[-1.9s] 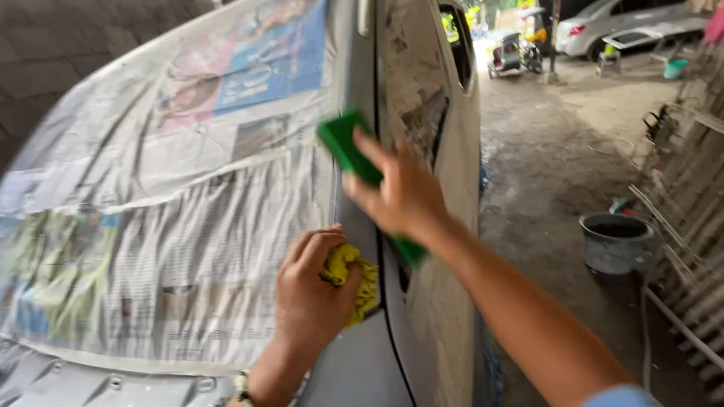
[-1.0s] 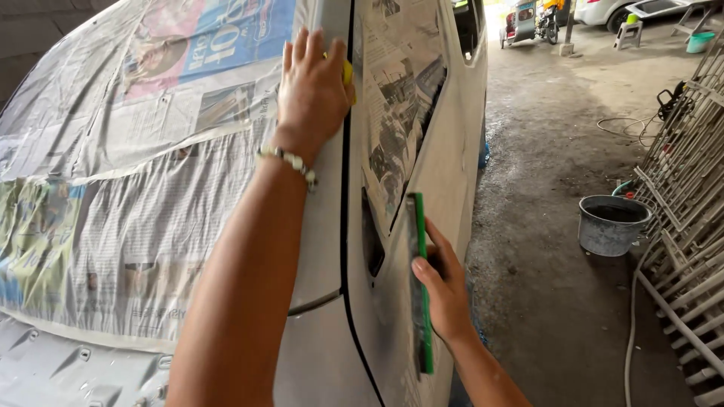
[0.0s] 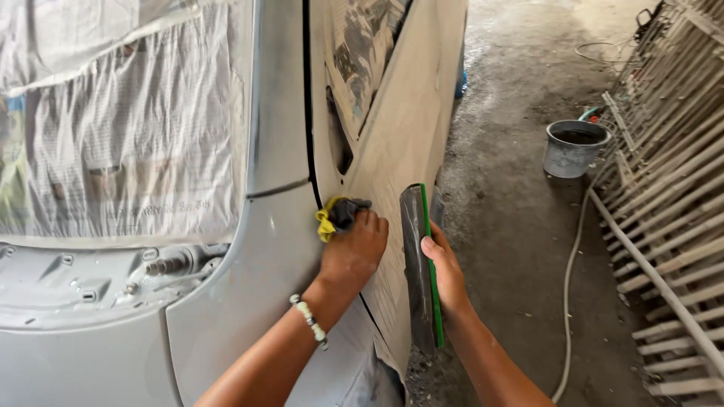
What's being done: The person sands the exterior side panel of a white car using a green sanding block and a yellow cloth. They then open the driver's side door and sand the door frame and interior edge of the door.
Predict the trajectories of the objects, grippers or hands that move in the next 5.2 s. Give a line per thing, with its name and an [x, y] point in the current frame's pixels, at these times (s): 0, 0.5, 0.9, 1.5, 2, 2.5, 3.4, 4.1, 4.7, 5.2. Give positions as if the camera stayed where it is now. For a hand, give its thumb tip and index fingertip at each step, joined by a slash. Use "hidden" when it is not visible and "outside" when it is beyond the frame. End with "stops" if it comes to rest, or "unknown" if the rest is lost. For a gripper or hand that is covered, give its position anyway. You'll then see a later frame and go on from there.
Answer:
green sanding block with sandpaper: [422, 266] [484, 333] [542, 315] [571, 305] [542, 314] [483, 335] [457, 338] [476, 283] [465, 272] [426, 277]
yellow and dark gray cloth: [339, 216] [473, 307] [524, 306] [553, 299] [524, 309] [461, 324] [411, 309] [359, 194] [353, 187] [344, 173]
left hand: [374, 241]/[373, 231] [478, 300]/[471, 294] [422, 233]/[405, 187] [410, 338]/[403, 297] [395, 309]/[387, 272] [480, 326]/[462, 314] [420, 310]/[415, 295] [392, 209]/[389, 192] [377, 192]/[373, 173] [373, 184]/[366, 178]
right hand: [428, 241]/[420, 218] [494, 300]/[465, 304] [546, 285]/[517, 284] [576, 275]/[546, 276] [545, 284]/[516, 290] [482, 303]/[460, 315] [470, 304]/[439, 313] [478, 252]/[449, 270] [463, 244]/[441, 255] [428, 251]/[410, 261]

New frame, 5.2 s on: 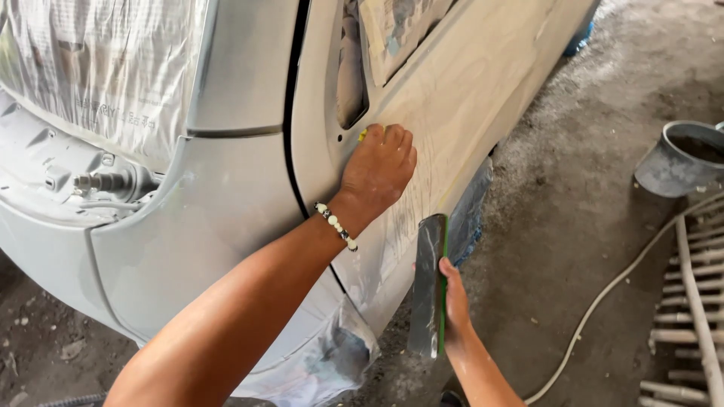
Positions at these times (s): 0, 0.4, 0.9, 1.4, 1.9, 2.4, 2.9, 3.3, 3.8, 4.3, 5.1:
green sanding block with sandpaper: [430, 286] [416, 310] [444, 348] [422, 321] [432, 337] [487, 358] [472, 343] [538, 364] [488, 340] [440, 318] [469, 316]
yellow and dark gray cloth: [369, 138] [371, 208] [385, 257] [393, 222] [403, 123] hidden hidden hidden hidden hidden hidden
left hand: [400, 164]/[395, 153] [389, 237]/[390, 216] [390, 284]/[403, 260] [409, 227]/[416, 198] [426, 157]/[434, 120] [414, 260]/[424, 230] [443, 221]/[452, 193] [439, 188]/[449, 152] [422, 283]/[427, 261] [456, 162]/[468, 124] [455, 118]/[464, 78]
right hand: [443, 259]/[419, 260] [438, 284]/[412, 283] [461, 324]/[436, 324] [436, 301]/[418, 305] [445, 317]/[432, 313] [501, 338]/[472, 340] [488, 323]/[466, 323] [549, 338]/[522, 343] [497, 315]/[472, 326] [442, 294]/[423, 311] [475, 291]/[450, 303]

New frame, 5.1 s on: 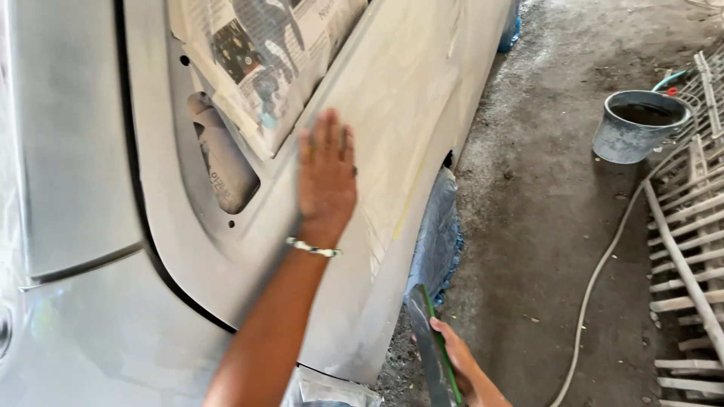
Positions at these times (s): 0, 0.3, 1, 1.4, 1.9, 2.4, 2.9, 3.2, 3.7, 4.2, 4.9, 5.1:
green sanding block with sandpaper: [434, 348] [440, 354] [399, 353] [401, 358] [430, 371] [424, 379] [424, 368] [421, 365] [428, 347] [411, 344] [397, 348] [381, 363]
yellow and dark gray cloth: hidden hidden [386, 378] [375, 366] [402, 373] [395, 377] [400, 374] [399, 380] [405, 361] [390, 358] [377, 367] [361, 388]
left hand: [349, 167]/[346, 129] [388, 278]/[391, 251] [357, 344]/[341, 306] [281, 316]/[253, 272] [316, 361]/[313, 315] [287, 372]/[297, 331] [304, 315]/[291, 268] [313, 249]/[303, 202] [311, 235]/[314, 196] [245, 262]/[209, 210] [249, 278]/[222, 218] [264, 252]/[232, 192]
right hand: [434, 321]/[415, 338] [445, 336]/[426, 350] [413, 334]/[393, 332] [415, 330]/[392, 333] [444, 340]/[419, 342] [435, 344]/[407, 346] [441, 348]/[431, 339] [436, 342]/[409, 344] [440, 339]/[434, 327] [428, 325]/[404, 325] [413, 330]/[388, 334] [395, 346]/[367, 349]

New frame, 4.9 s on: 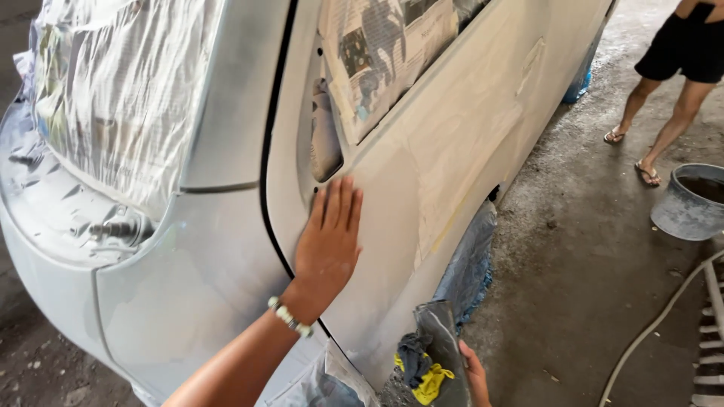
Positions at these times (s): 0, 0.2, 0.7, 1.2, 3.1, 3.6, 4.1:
green sanding block with sandpaper: [445, 357] [430, 365] [442, 373] [438, 376] hidden hidden outside
yellow and dark gray cloth: [422, 370] [406, 384] [420, 392] [415, 390] outside outside outside
left hand: [360, 247]/[358, 190] [376, 228]/[368, 171] [326, 233]/[307, 176] [320, 246]/[308, 207] outside outside outside
right hand: [463, 344]/[437, 342] [447, 352]/[417, 350] [461, 362]/[432, 360] [456, 362]/[430, 361] unknown

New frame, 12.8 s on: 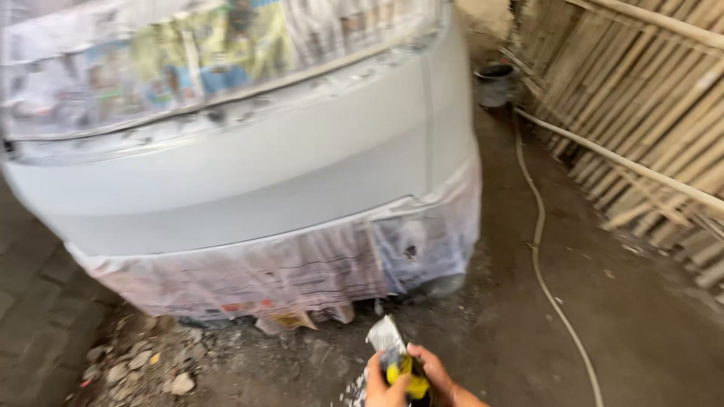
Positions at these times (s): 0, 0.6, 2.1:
green sanding block with sandpaper: [394, 353] [631, 332] [552, 77]
yellow and dark gray cloth: [404, 375] [642, 318] [548, 75]
left hand: [430, 372]/[405, 341] [649, 321]/[620, 290] [523, 88]/[537, 83]
right hand: [410, 346]/[392, 360] [651, 312]/[624, 306] [561, 52]/[550, 55]

